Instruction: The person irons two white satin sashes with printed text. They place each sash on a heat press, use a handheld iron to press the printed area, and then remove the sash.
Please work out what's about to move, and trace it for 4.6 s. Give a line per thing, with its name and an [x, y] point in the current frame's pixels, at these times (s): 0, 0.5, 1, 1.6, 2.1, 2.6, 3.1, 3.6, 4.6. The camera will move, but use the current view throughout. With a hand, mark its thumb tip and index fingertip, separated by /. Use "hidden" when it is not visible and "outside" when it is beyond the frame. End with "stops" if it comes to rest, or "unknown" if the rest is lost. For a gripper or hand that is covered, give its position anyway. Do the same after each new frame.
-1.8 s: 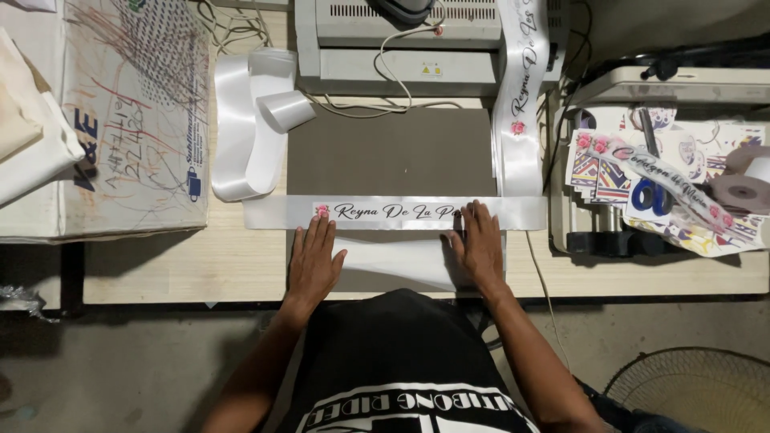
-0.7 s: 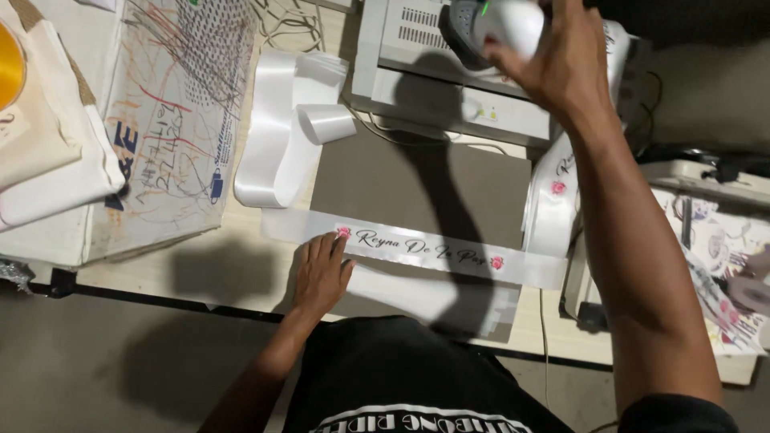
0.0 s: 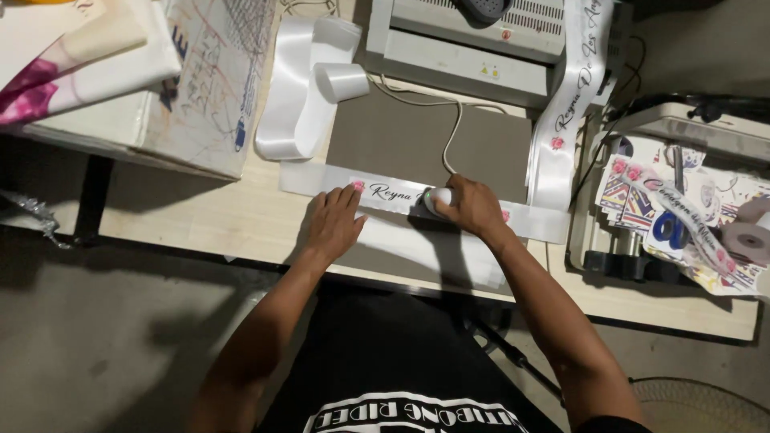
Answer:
white and red mini iron: [443, 200] [445, 200] [430, 199] [415, 197] [393, 196] [378, 191] [363, 191] [405, 199] [472, 210]
left hand: [365, 220]/[357, 191] [365, 221]/[358, 194] [365, 224]/[359, 197] [365, 225]/[360, 195] [364, 222]/[358, 194] [352, 214]/[345, 193] [338, 210]/[338, 195] [352, 215]/[357, 198] [362, 217]/[360, 197]
right hand: [433, 201]/[450, 188] [434, 192]/[452, 188] [422, 194]/[437, 192] [405, 188]/[424, 188] [381, 189]/[400, 188] [366, 179]/[385, 180] [350, 182]/[368, 182] [397, 187]/[411, 190] [473, 199]/[483, 208]

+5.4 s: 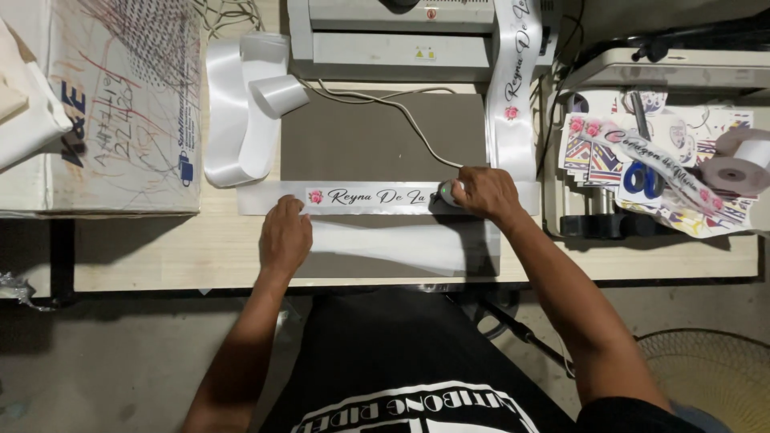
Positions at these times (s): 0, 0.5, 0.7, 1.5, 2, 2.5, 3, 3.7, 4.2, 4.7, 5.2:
white and red mini iron: [457, 192] [467, 194] [466, 196] [448, 194] [420, 195] [396, 194] [367, 194] [346, 197] [320, 198] [302, 198] [303, 196]
left hand: [307, 217]/[299, 206] [308, 212]/[296, 208] [308, 212]/[298, 208] [311, 214]/[304, 200] [307, 217]/[300, 201] [306, 219]/[300, 198] [302, 220]/[299, 200] [301, 221]/[298, 203] [290, 215]/[293, 203] stops
right hand: [453, 182]/[466, 186] [464, 186]/[475, 189] [464, 187]/[474, 190] [444, 185]/[456, 189] [417, 183]/[429, 188] [391, 181]/[404, 185] [360, 183]/[374, 187] [335, 190]/[354, 192] [309, 191]/[327, 190] [290, 190]/[308, 189] [292, 188]/[311, 189]

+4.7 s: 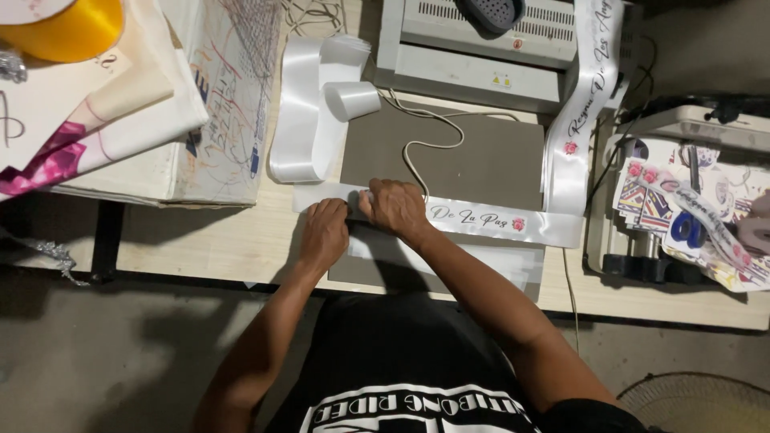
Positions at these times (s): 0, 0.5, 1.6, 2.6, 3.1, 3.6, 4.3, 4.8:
white and red mini iron: [369, 203] [369, 202] [484, 216] [510, 223] [501, 219] [428, 210] [392, 204] [413, 201]
right hand: [359, 194]/[376, 196] [360, 193]/[377, 196] [489, 205]/[496, 212] [512, 214]/[521, 220] [503, 210]/[510, 213] [423, 201]/[436, 205] [383, 196]/[397, 199] [411, 189]/[423, 193]

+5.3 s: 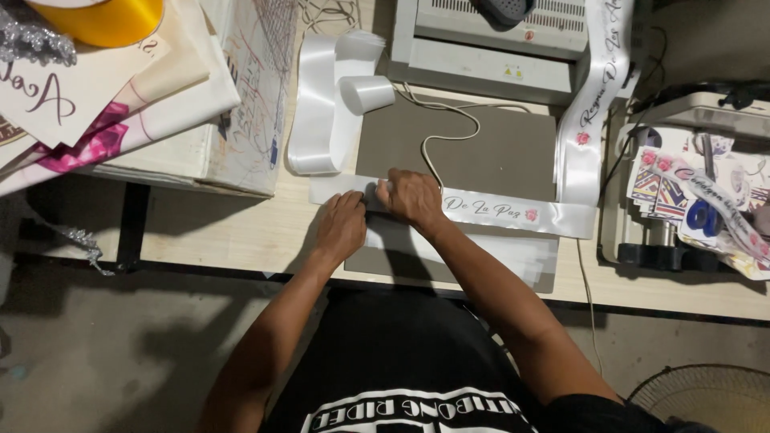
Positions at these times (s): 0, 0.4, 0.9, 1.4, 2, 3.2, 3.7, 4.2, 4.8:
white and red mini iron: [389, 192] [387, 195] [474, 204] [530, 215] [573, 40] outside stops
left hand: [362, 217]/[362, 211] [359, 217]/[360, 214] [362, 211]/[361, 210] [371, 212]/[365, 210] [372, 206]/[366, 210] [373, 205]/[371, 195] [371, 215]/[372, 197] stops
right hand: [378, 184]/[393, 186] [377, 185]/[389, 184] [474, 193]/[481, 196] [536, 202]/[541, 205] [585, 11]/[586, 24] [429, 142]/[430, 138] [383, 193]/[385, 192] stops

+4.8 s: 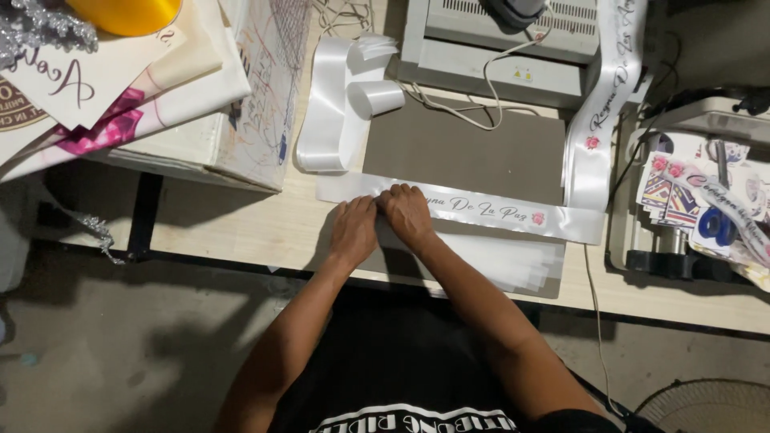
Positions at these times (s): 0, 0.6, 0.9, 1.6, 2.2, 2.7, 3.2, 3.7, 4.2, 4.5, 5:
white satin sash printed Reyna De La Paz: [458, 206] [458, 206] [458, 206] [458, 206] [458, 206] [458, 206] [462, 208] [523, 215] [574, 199] [609, 130] [600, 87]
translucent transfer film strip: [463, 207] [462, 206] [465, 207] [514, 195] [592, 189] [497, 247] [502, 253] hidden hidden hidden hidden
left hand: [370, 219]/[374, 204] [372, 217]/[374, 203] [371, 219]/[376, 203] [371, 218]/[371, 214] [512, 247]/[518, 191] [437, 246]/[428, 246] [438, 244]/[436, 228] [566, 213]/[569, 173] [673, 87]/[657, 111] outside outside
right hand: [386, 203]/[388, 203] [385, 194]/[391, 194] [402, 190]/[404, 193] [588, 182]/[580, 183] [598, 208]/[585, 206] [586, 245]/[568, 250] [568, 237]/[562, 234] [583, 214]/[588, 206] [551, 215]/[540, 203] [582, 246]/[573, 242] [594, 207]/[586, 208]

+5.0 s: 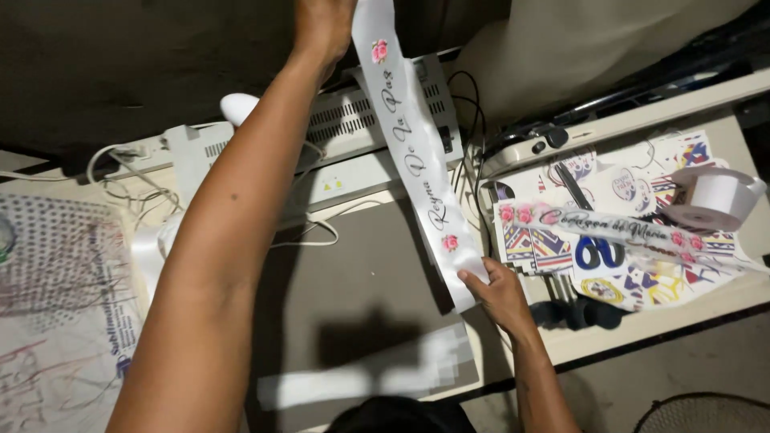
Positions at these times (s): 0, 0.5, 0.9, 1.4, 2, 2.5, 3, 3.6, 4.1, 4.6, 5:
blank white satin sash: hidden hidden hidden [128, 302] [124, 299] [128, 295] [87, 315] [116, 330] [195, 366] outside [255, 409]
left hand: outside/[350, 3] [396, 89]/[389, 59] [342, 295]/[340, 282] [156, 348]/[138, 344] [167, 345]/[149, 331] [162, 348]/[135, 336] [150, 343]/[121, 336] [166, 335]/[133, 318] [175, 392]/[152, 345] outside/[205, 407] [277, 413]/[266, 357]
right hand: [461, 274]/[460, 269] [453, 246]/[475, 223] [457, 272]/[470, 250] [343, 346]/[347, 329] [171, 338]/[186, 311] [186, 314]/[191, 313] [110, 360]/[122, 351] [129, 334]/[131, 329] [217, 340]/[211, 317] [245, 411]/[245, 393] [264, 376]/[267, 370]

